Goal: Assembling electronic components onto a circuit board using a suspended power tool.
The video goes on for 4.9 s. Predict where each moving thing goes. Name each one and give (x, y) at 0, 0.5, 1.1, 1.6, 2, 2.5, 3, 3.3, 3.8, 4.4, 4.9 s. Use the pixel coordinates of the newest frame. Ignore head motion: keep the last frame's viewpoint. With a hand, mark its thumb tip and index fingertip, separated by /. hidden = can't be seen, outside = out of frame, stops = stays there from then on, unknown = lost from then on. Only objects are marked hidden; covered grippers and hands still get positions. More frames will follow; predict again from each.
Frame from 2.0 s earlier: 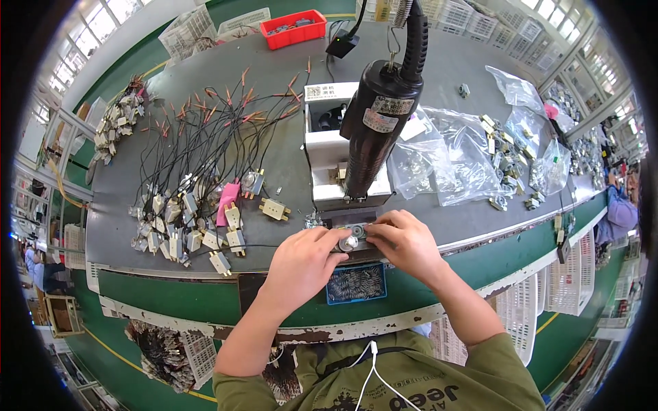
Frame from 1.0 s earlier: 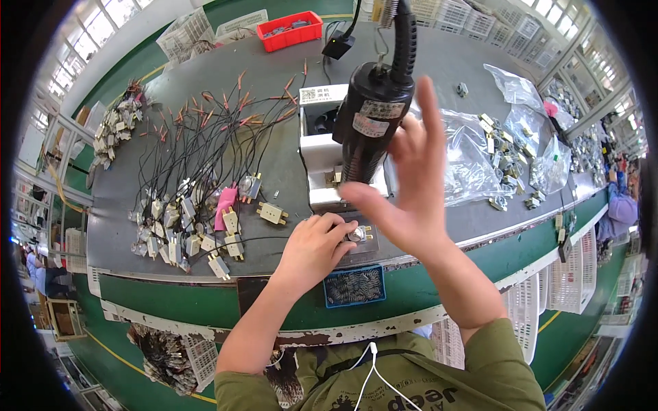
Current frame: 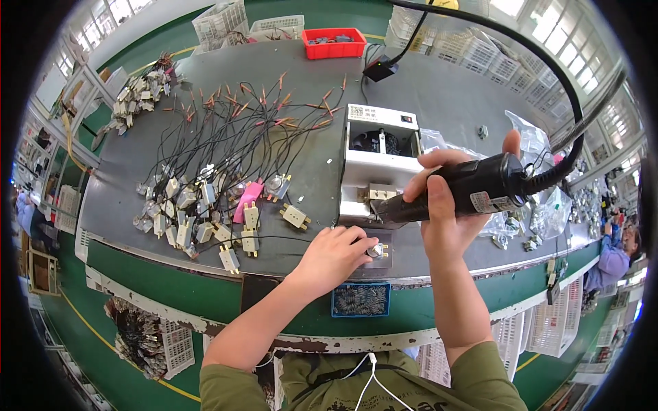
black suspended electric screwdriver: (458, 192) (455, 188) (453, 207) (456, 229) (453, 232) (452, 231) (447, 231) (439, 229) (430, 228) stops
left hand: (368, 260)/(375, 242) (367, 260)/(374, 241) (367, 261)/(373, 242) (368, 261)/(372, 242) (368, 260)/(372, 240) (368, 261)/(372, 242) (367, 262)/(369, 245) (357, 256)/(361, 237) (323, 228)/(320, 220) (327, 226)/(320, 222) (328, 227)/(321, 218)
right hand: (425, 180)/(505, 132) (427, 173)/(503, 131) (418, 194)/(500, 148) (419, 221)/(497, 173) (412, 226)/(492, 175) (408, 226)/(483, 173) (396, 229)/(457, 174) (393, 227)/(458, 172) (390, 227)/(451, 168) (388, 229)/(448, 172) (381, 232)/(436, 174)

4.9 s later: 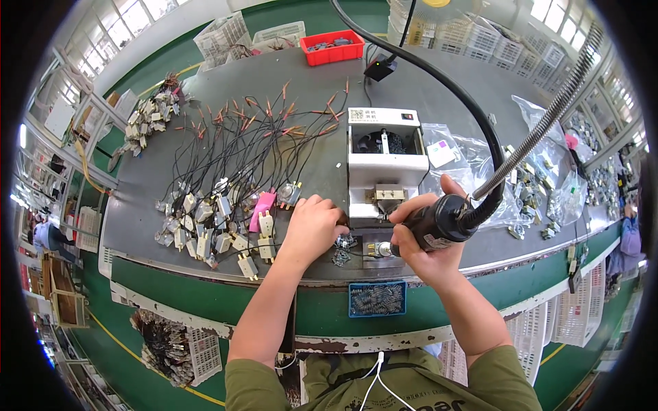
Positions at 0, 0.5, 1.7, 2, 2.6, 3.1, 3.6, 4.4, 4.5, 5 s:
black suspended electric screwdriver: (437, 224) (435, 224) (422, 223) (420, 221) (416, 219) (412, 215) (447, 215) (439, 223) (438, 225) (406, 211)
left hand: (343, 229)/(335, 221) (336, 224)/(331, 217) (363, 260)/(364, 255) (361, 262)/(360, 257) (363, 260)/(361, 252) (366, 260)/(366, 251) (376, 260)/(373, 256) (376, 261)/(374, 257) (375, 261)/(373, 256) (375, 259)/(369, 248)
right hand: (388, 232)/(437, 171) (393, 228)/(446, 166) (385, 231)/(428, 167) (378, 238)/(420, 171) (378, 231)/(423, 164) (377, 228)/(419, 164) (399, 216)/(467, 147) (396, 221)/(464, 159) (391, 223)/(459, 161) (362, 227)/(399, 149)

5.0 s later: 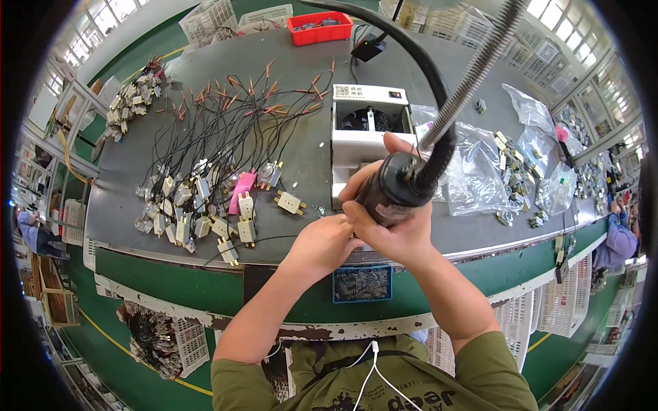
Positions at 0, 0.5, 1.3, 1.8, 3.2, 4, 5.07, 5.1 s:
black suspended electric screwdriver: (393, 190) (391, 200) (458, 181) (464, 187) (463, 181) (413, 135) stops
thermostat switch body with brass terminals: (247, 232) (247, 232) (247, 232) (247, 232) (247, 232) (255, 256) (380, 328) (382, 329)
left hand: (359, 243)/(353, 231) (359, 241)/(357, 227) (297, 269)/(299, 251) (200, 349)/(189, 343) (282, 299)/(259, 268) (267, 261)/(251, 233) (281, 300)/(260, 268) (281, 300)/(260, 267)
right hand: (346, 208)/(386, 124) (344, 213)/(386, 138) (422, 182)/(475, 123) (429, 194)/(486, 129) (436, 197)/(476, 149) (368, 269)/(390, 227) (372, 343)/(332, 312) (373, 344)/(333, 313)

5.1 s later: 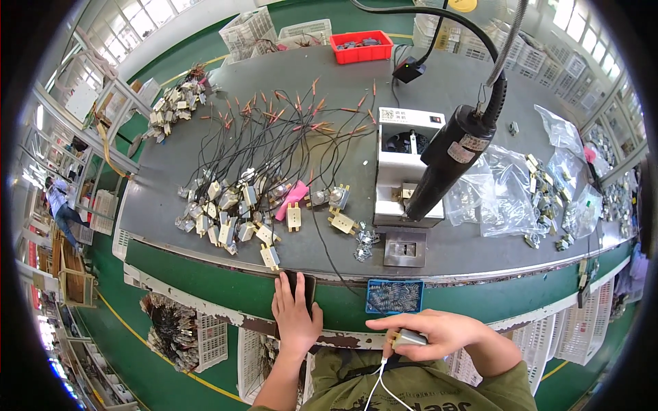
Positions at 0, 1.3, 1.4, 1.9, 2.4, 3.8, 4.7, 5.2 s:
black suspended electric screwdriver: (450, 159) (450, 159) (450, 159) (450, 159) (450, 159) (477, 222) (469, 223) (502, 229)
thermostat switch body with brass terminals: (410, 338) (401, 247) (398, 246) (395, 248) (411, 249) (410, 247) (409, 248) (415, 247)
round metal cap with black wire: hidden (365, 253) (368, 252) (381, 251) (405, 250) (407, 247) stops
left hand: (313, 307)/(298, 274) (364, 259)/(367, 248) (369, 258)/(372, 249) (373, 257)/(378, 250) (396, 261)/(405, 248) (401, 259)/(405, 248) (399, 260)/(407, 247) (409, 255)/(409, 248)
right hand: (400, 352)/(366, 320) (408, 261)/(403, 244) (406, 260)/(402, 242) (406, 258)/(401, 239) (422, 250)/(426, 226) (439, 221)/(498, 164) (422, 241)/(455, 168) (478, 230)/(531, 155)

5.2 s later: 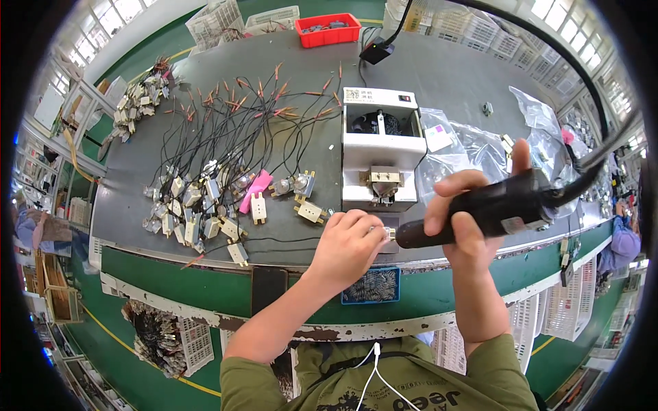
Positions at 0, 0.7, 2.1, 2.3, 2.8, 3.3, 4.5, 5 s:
black suspended electric screwdriver: (481, 213) (445, 210) (433, 214) (473, 186) (461, 131) stops
thermostat switch body with brass terminals: (389, 234) hidden hidden (382, 235) (370, 235) (378, 235) stops
round metal cap with black wire: (385, 235) hidden hidden (366, 230) (358, 250) (353, 253) stops
left hand: (383, 243)/(382, 235) (372, 248)/(372, 233) (371, 246)/(374, 231) (359, 242)/(366, 222) (347, 263)/(357, 241) (345, 264)/(351, 244) (345, 270)/(351, 249) unknown
right hand: (457, 216)/(512, 135) (398, 214)/(458, 147) (386, 218)/(458, 145) (429, 182)/(502, 131) (384, 243)/(384, 231) (410, 246)/(410, 239) (475, 215)/(482, 209) (488, 211)/(493, 202)

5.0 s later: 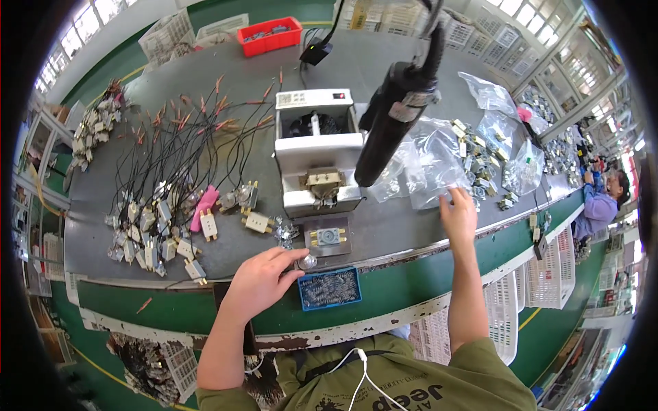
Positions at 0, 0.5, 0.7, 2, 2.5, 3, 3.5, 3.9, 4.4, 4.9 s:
round metal cap with black wire: (306, 261) (305, 259) (303, 260) (309, 286) (336, 302) (334, 298) (322, 276) (324, 271) (331, 267) (319, 241)
right hand: (445, 198)/(449, 188) (335, 292)/(334, 286) (331, 293)/(333, 286) (344, 288)/(337, 282) (340, 289)/(336, 277) (346, 258)/(349, 252) (338, 240)/(338, 237) (340, 255)/(337, 240) (343, 267)/(333, 246) (384, 184)/(425, 129)

